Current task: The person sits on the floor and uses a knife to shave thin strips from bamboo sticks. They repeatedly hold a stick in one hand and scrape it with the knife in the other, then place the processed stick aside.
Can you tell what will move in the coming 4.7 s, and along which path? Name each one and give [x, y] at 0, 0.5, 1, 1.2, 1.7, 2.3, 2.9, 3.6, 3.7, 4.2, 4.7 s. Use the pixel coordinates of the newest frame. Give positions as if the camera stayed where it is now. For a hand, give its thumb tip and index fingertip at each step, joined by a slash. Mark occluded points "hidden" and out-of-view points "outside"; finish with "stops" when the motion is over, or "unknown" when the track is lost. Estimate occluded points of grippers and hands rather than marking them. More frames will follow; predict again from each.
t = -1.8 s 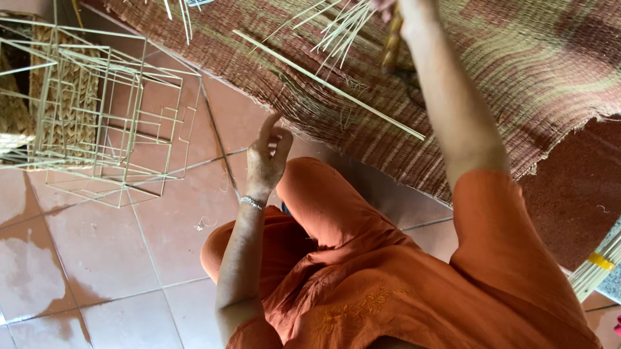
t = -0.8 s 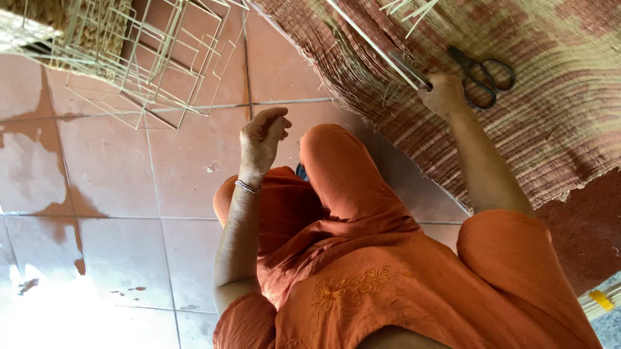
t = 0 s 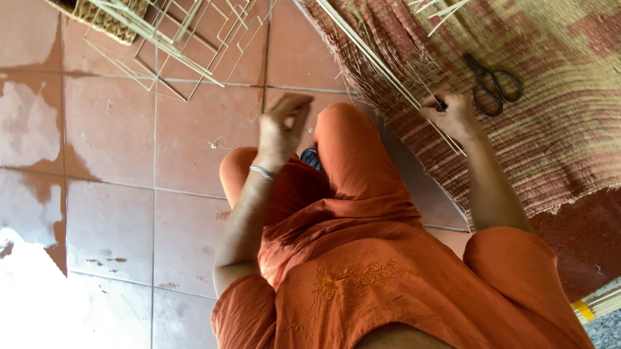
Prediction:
cleaver knife with wooden handle: [433, 97] [388, 94] [320, 83] [296, 112] [294, 129] [292, 135] [290, 131] [296, 128] [292, 130] [302, 111] [301, 119]
thin bamboo stick: [383, 73] [333, 93] [150, 175] [201, 162] [185, 168] [181, 170] [188, 178] [206, 171] [208, 175] [222, 160] [240, 149]
left hand: [305, 105]/[309, 97] [106, 51]/[117, 30] [205, 131]/[206, 124] [264, 123]/[261, 118] [267, 138]/[266, 130] [273, 140]/[272, 133] [276, 141]/[276, 132] [277, 136]/[275, 139] [280, 135]/[278, 133] [267, 138]/[267, 141] [268, 137]/[268, 139]
right hand: [423, 111]/[426, 107] [387, 102]/[395, 101] [334, 85]/[303, 59] [312, 114]/[268, 98] [313, 129]/[270, 126] [311, 139]/[271, 132] [310, 131]/[288, 137] [312, 121]/[276, 131] [306, 128]/[279, 140] [319, 110]/[278, 119] [315, 114]/[280, 123]

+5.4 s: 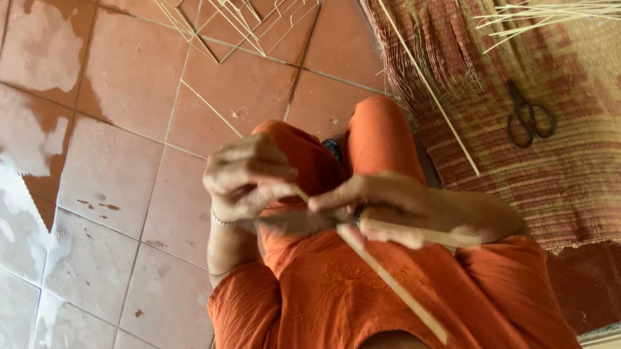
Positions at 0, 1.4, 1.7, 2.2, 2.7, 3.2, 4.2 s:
cleaver knife with wooden handle: [315, 220] [454, 89] [464, 87] [348, 134] [344, 132] [401, 78] [344, 85]
thin bamboo stick: [296, 191] [308, 158] [304, 149] [326, 141] [329, 140] [357, 103] [352, 107]
left hand: [295, 189]/[286, 178] [290, 159]/[254, 166] [297, 149]/[264, 161] [319, 141]/[285, 148] [321, 141]/[285, 149] [291, 114]/[273, 118] [335, 83]/[308, 87]
right hand: [371, 217]/[330, 209] [473, 109]/[411, 99] [469, 105]/[401, 90] [374, 139]/[331, 142] [371, 143]/[339, 145] [417, 69]/[374, 80] [357, 79]/[336, 90]

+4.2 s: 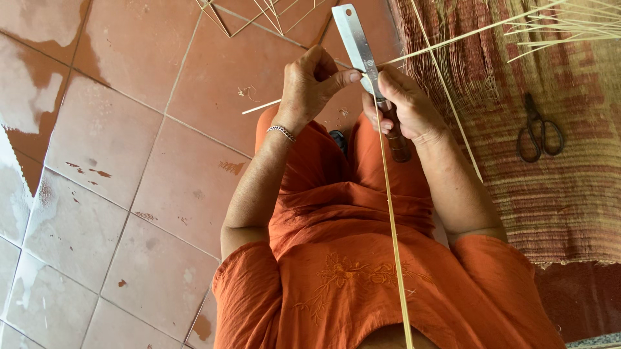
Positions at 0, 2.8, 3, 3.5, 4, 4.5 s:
cleaver knife with wooden handle: [370, 78] [579, 65] [415, 56] [350, 87] [339, 107] [337, 115]
thin bamboo stick: [374, 102] [190, 18] [171, 77] [228, 93] [229, 136] [233, 132]
left hand: [359, 74]/[330, 75] [297, 54]/[293, 51] [278, 66]/[275, 63] [307, 107]/[312, 110] [309, 115]/[307, 106] [310, 121]/[308, 116]
right hand: [384, 73]/[360, 82] outside [441, 74]/[398, 64] [367, 92]/[335, 82] [360, 110]/[316, 99] [358, 119]/[316, 109]

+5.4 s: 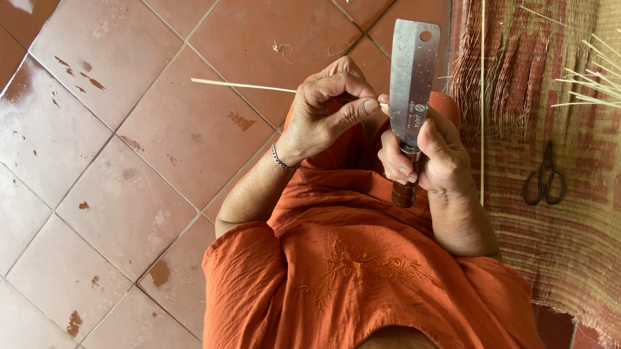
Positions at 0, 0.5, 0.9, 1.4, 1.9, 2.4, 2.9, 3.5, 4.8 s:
cleaver knife with wooden handle: [409, 111] [403, 117] [390, 115] [401, 116] [391, 119] [400, 129] [369, 307] [423, 342] [463, 162]
thin bamboo stick: [289, 91] [285, 87] [272, 97] [287, 120] [296, 124] [290, 125] [328, 195] [341, 207] [392, 140]
left hand: [375, 108]/[372, 106] [376, 113]/[374, 112] [369, 111]/[370, 106] [365, 107]/[355, 112] [380, 113]/[373, 111] [379, 124]/[367, 123] [360, 262]/[374, 255] [384, 291]/[396, 285] [384, 140]/[371, 130]
right hand: [432, 122]/[386, 102] [423, 132]/[385, 110] [409, 134]/[387, 119] [423, 123]/[379, 108] [410, 128]/[385, 120] [423, 133]/[382, 126] [432, 283]/[391, 284] [472, 319]/[403, 313] [481, 187]/[435, 132]

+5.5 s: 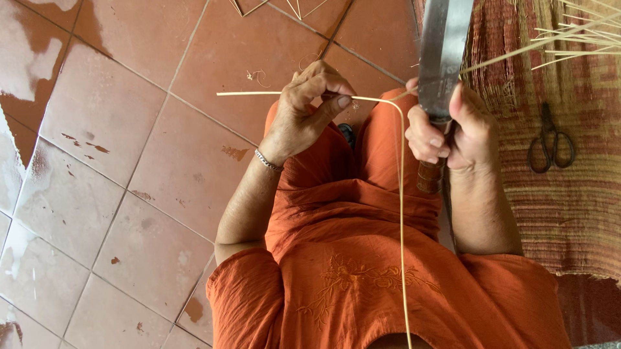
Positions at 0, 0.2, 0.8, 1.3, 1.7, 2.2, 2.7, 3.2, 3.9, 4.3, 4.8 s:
cleaver knife with wooden handle: [439, 82] [445, 79] [497, 66] [498, 79] [491, 80] [489, 67] [471, 49] [473, 48] [488, 32] [530, 11] outside
thin bamboo stick: [383, 101] [381, 100] [390, 96] [463, 97] [460, 108] [415, 148] [398, 159] [401, 168] [392, 171] outside [592, 33]
left hand: [350, 102]/[350, 100] [363, 97]/[362, 95] [382, 84]/[353, 89] [457, 75]/[431, 77] [455, 80]/[443, 80] [423, 73]/[428, 71] [401, 78]/[407, 75] [390, 80]/[396, 74] [380, 72]/[384, 68] [376, 38]/[376, 35] [526, 41]/[543, 34]
right hand: [461, 87]/[411, 88] [467, 70]/[420, 72] [524, 60]/[474, 55] [522, 86]/[473, 83] [513, 88]/[478, 88] [513, 56]/[470, 62] [485, 43]/[449, 48] [486, 30]/[453, 38] [500, 5]/[475, 19] outside/[506, 0] outside

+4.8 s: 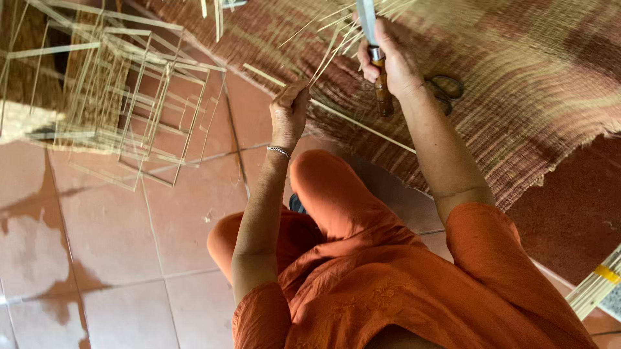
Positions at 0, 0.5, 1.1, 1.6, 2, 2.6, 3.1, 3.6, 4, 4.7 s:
cleaver knife with wooden handle: [373, 44] [389, 96] [400, 133] [374, 131] [314, 102] [243, 170] [243, 180] [241, 199] [233, 213] [246, 225]
thin bamboo stick: [332, 53] [382, 4] hidden hidden hidden hidden hidden hidden hidden hidden
flat bamboo stick: [330, 110] [330, 110] [330, 110] [229, 139] [189, 223] [203, 225] [221, 196] [222, 229] [226, 228] [212, 235]
left hand: [306, 85]/[309, 76] [349, 34]/[354, 26] [368, 12]/outside [329, 148]/[329, 138] [191, 214]/[189, 212] [192, 223]/[193, 222] [201, 214]/[197, 211] [223, 215]/[218, 203] [221, 223]/[220, 220] [228, 241]/[225, 232]
right hand: [380, 20]/[351, 17] [407, 103]/[414, 104] [398, 140]/[402, 135] [371, 143]/[377, 135] [320, 106]/[301, 108] [250, 171]/[234, 165] [253, 182]/[231, 172] [251, 198]/[222, 194] [247, 213]/[216, 211] [263, 228]/[230, 224]

